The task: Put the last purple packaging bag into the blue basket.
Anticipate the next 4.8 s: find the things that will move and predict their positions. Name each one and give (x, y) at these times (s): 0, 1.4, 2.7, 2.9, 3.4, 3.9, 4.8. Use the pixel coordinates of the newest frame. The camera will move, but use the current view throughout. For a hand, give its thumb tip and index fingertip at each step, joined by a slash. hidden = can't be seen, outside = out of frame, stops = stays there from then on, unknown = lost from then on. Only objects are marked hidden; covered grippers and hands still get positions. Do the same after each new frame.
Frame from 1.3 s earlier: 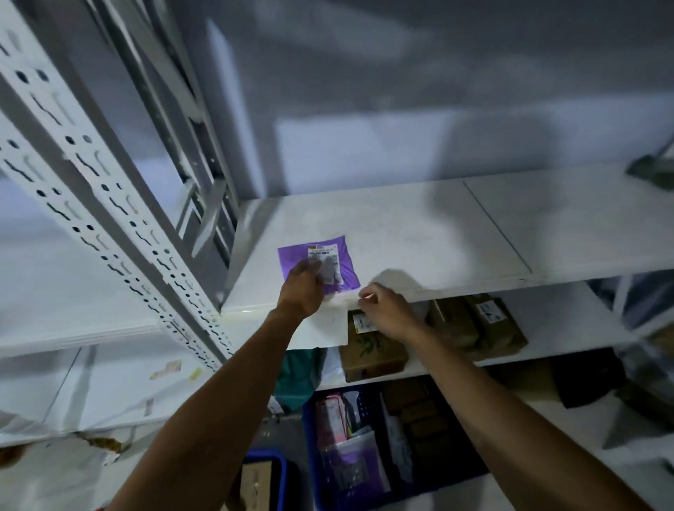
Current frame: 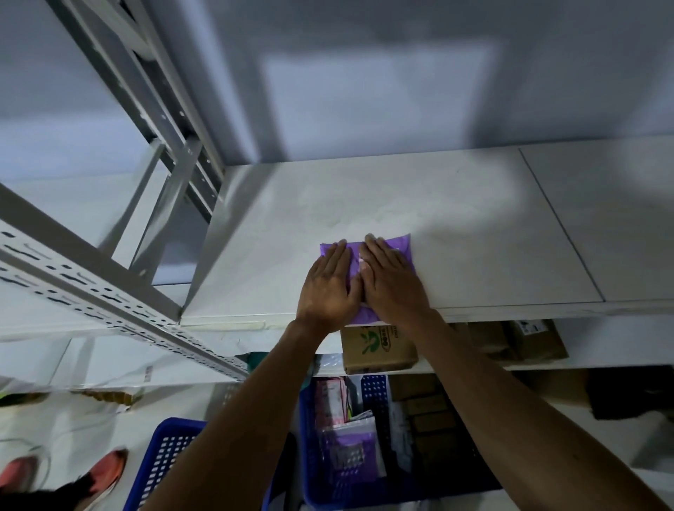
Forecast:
purple packaging bag with white label: (365, 276) (377, 286) (365, 362) (355, 407) (344, 450) (353, 440) (349, 445)
left hand: (359, 271)/(347, 245) (374, 287)/(336, 262) (320, 383)/(323, 383) (305, 430)/(310, 429) (305, 504)/(309, 502) (323, 456)/(323, 449) (336, 442)/(337, 435)
right hand: (361, 270)/(366, 251) (399, 271)/(404, 250) (387, 404)/(382, 389) (376, 452)/(372, 430) (375, 479)/(367, 463) (376, 458)/(371, 447) (364, 456)/(359, 446)

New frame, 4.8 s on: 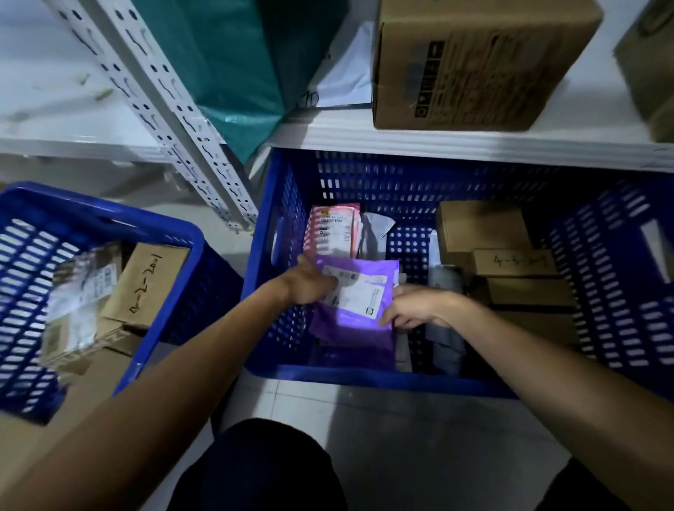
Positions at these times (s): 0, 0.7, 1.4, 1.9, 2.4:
purple packaging bag with white label: (355, 298) (348, 335) (347, 363) (351, 359) (353, 358)
left hand: (330, 283)/(333, 277) (338, 340)/(336, 325) (353, 332)/(348, 330) (324, 349)/(322, 339) (342, 377)/(334, 375)
right hand: (380, 324)/(372, 309) (378, 345)/(378, 353) (352, 350)/(359, 333) (369, 367)/(378, 338) (354, 380)/(356, 380)

